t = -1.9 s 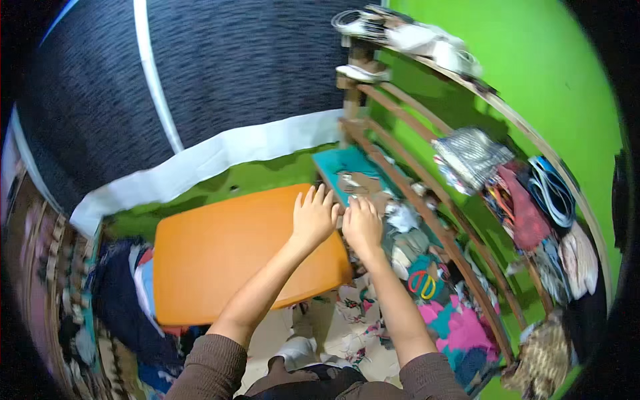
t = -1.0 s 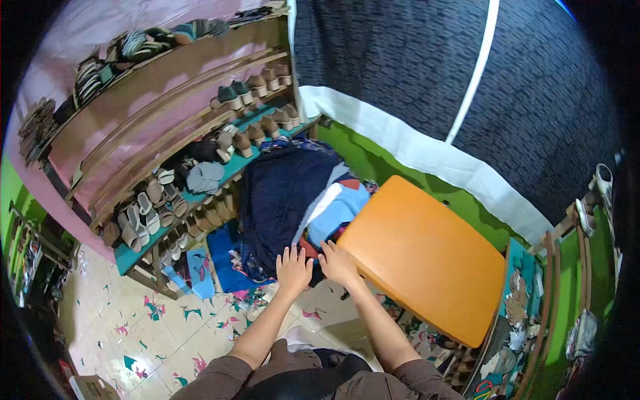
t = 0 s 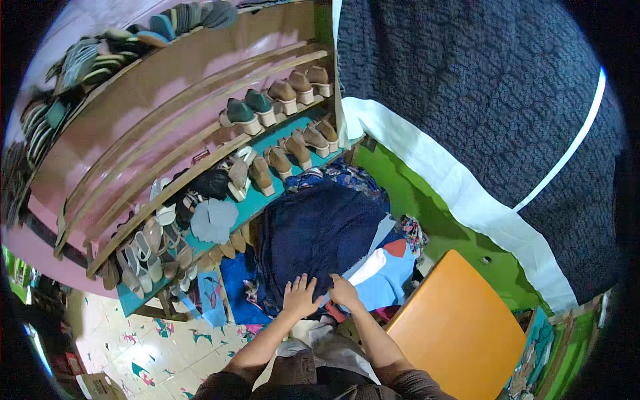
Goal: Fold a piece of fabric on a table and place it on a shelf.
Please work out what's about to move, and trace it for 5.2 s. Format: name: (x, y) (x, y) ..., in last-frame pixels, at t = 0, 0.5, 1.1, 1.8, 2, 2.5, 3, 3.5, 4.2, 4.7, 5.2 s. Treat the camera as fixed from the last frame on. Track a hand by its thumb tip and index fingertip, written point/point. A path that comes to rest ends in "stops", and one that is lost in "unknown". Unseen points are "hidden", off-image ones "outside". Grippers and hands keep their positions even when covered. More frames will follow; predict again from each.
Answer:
navy denim fabric with light blue reverse: (318, 238) (322, 233) (319, 234) (306, 231) (297, 240) (329, 275) (427, 343) (411, 333) (395, 324) (401, 329) (431, 386)
left hand: (322, 297)/(313, 278) (329, 279)/(331, 263) (324, 274)/(319, 262) (309, 272)/(309, 263) (300, 286)/(303, 280) (323, 297)/(331, 274) (399, 311)/(394, 279) (400, 370)/(415, 345) (388, 372)/(395, 358) (367, 310)/(362, 302) outside
right hand: (332, 288)/(332, 274) (357, 263)/(366, 251) (367, 254)/(374, 252) (336, 257)/(335, 258) (314, 264)/(313, 274) (436, 298)/(436, 285) (532, 388)/(542, 374) (470, 379)/(477, 376) (411, 316)/(425, 305) (427, 342)/(433, 337) outside

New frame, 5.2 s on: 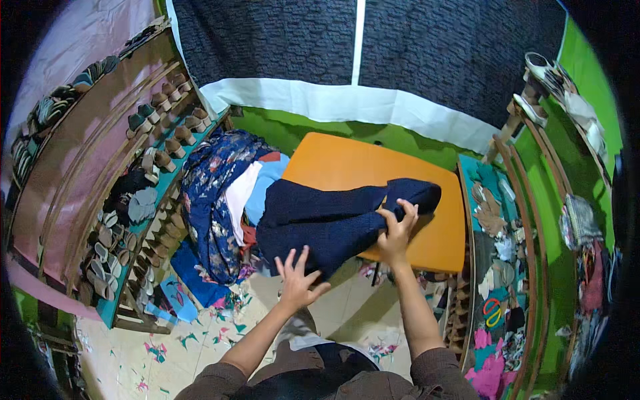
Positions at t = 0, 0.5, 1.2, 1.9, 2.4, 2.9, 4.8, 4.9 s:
navy denim fabric with light blue reverse: (335, 222) (389, 297) (373, 285) (329, 271) (337, 293) (332, 277) (282, 243) (279, 243)
left hand: (314, 282)/(306, 278) (390, 275)/(389, 262) (369, 234)/(358, 220) (272, 187)/(261, 178) (342, 216)/(340, 196) (321, 237)/(312, 224) (241, 125)/(243, 118) (233, 117)/(235, 110)
right hand: (386, 227)/(381, 213) (423, 281)/(418, 279) (441, 276)/(437, 271) (401, 260)/(400, 252) (394, 222)/(397, 185) (368, 199)/(367, 194) (357, 307)/(358, 293) (352, 309)/(354, 295)

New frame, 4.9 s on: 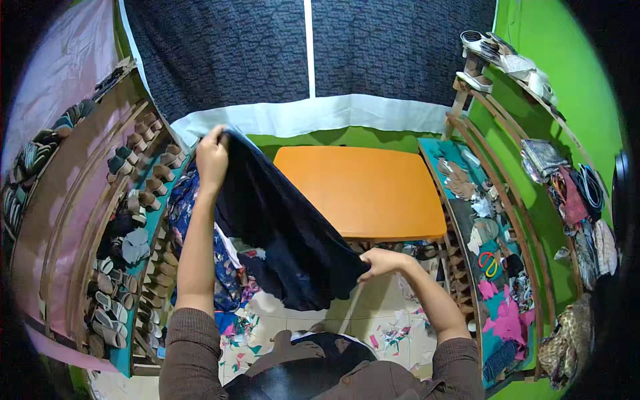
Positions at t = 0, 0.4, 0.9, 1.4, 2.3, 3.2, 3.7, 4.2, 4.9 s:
navy denim fabric with light blue reverse: (285, 235) (301, 220) (319, 248) (359, 282) (378, 317) (385, 304) (344, 293) (324, 289) (333, 274)
left hand: (227, 134)/(227, 128) (180, 139)/(181, 130) (225, 185)/(218, 187) (345, 213)/(347, 227) (339, 307)/(343, 286) (306, 254)/(314, 242) (294, 224)/(300, 200) (252, 205)/(258, 181) (300, 201)/(304, 184)
right hand: (362, 283)/(359, 273) (410, 217)/(413, 211) (422, 225)/(421, 218) (365, 225)/(369, 207) (427, 284)/(420, 277) (455, 257)/(446, 250) (408, 271)/(410, 258) (406, 278)/(402, 270) (392, 259)/(392, 244)

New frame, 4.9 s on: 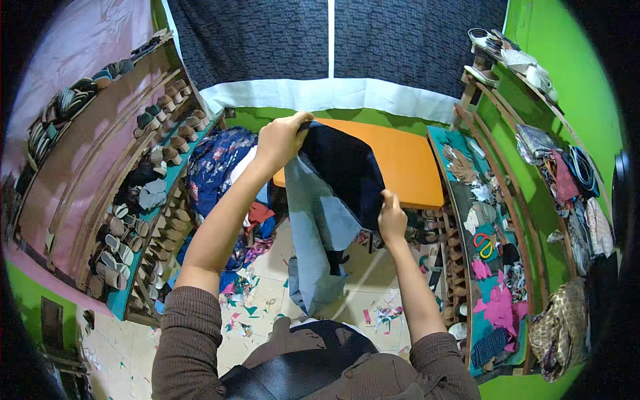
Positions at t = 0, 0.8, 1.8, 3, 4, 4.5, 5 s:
navy denim fabric with light blue reverse: (328, 205) (297, 201) (356, 180) (364, 152) (362, 172) (367, 179) (369, 176)
left hand: (306, 131)/(310, 117) (239, 98)/(242, 86) (300, 139)/(308, 128) (346, 138)/(338, 125) (313, 199)/(308, 186) unknown
right hand: (384, 208)/(384, 194) (369, 215)/(366, 208) (457, 146)/(455, 138) (385, 137)/(391, 129) (390, 223)/(400, 225) (450, 220)/(450, 224) (393, 220)/(388, 200)

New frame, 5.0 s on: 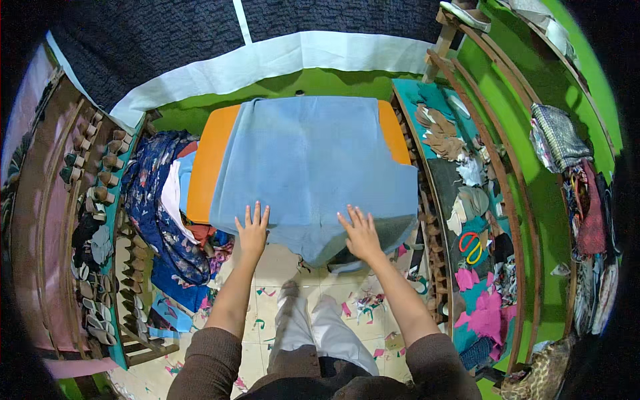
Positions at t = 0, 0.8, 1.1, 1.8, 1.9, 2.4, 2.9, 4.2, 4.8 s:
navy denim fabric with light blue reverse: (315, 180) (313, 170) (304, 167) (283, 167) (284, 168) (283, 169) (299, 175) (260, 341) (273, 325)
left hand: (267, 233)/(267, 206) (229, 215)/(220, 214) (200, 205)/(195, 207) (182, 199)/(177, 200) (184, 199)/(178, 197) (179, 209)/(184, 207) (215, 242)/(212, 234) (149, 332)/(148, 328) (140, 276)/(139, 271)
right hand: (353, 237)/(343, 213) (383, 213)/(388, 202) (381, 202)/(389, 190) (356, 234)/(357, 218) (357, 236)/(357, 220) (378, 221)/(378, 217) (411, 201)/(412, 195) (415, 339)/(412, 334) (451, 264)/(451, 253)

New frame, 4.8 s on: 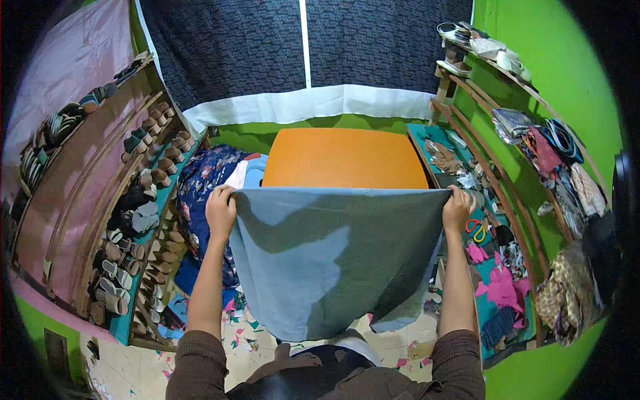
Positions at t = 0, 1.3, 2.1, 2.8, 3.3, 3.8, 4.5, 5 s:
navy denim fabric with light blue reverse: (335, 255) (344, 162) (339, 178) (342, 179) (342, 179) (347, 181) (342, 164) (325, 146)
left hand: (233, 196)/(234, 191) (288, 117)/(286, 117) (299, 165)/(293, 157) (328, 197)/(322, 186) (338, 159)/(336, 153) (344, 141)/(340, 136) (343, 117)/(341, 120) (336, 94)/(333, 96)
right hand: (454, 195)/(452, 187) (404, 119)/(402, 116) (374, 161)/(377, 154) (354, 195)/(359, 185) (352, 191)/(360, 184) (353, 191)/(361, 184) (353, 178)/(367, 177) (335, 150)/(368, 149)

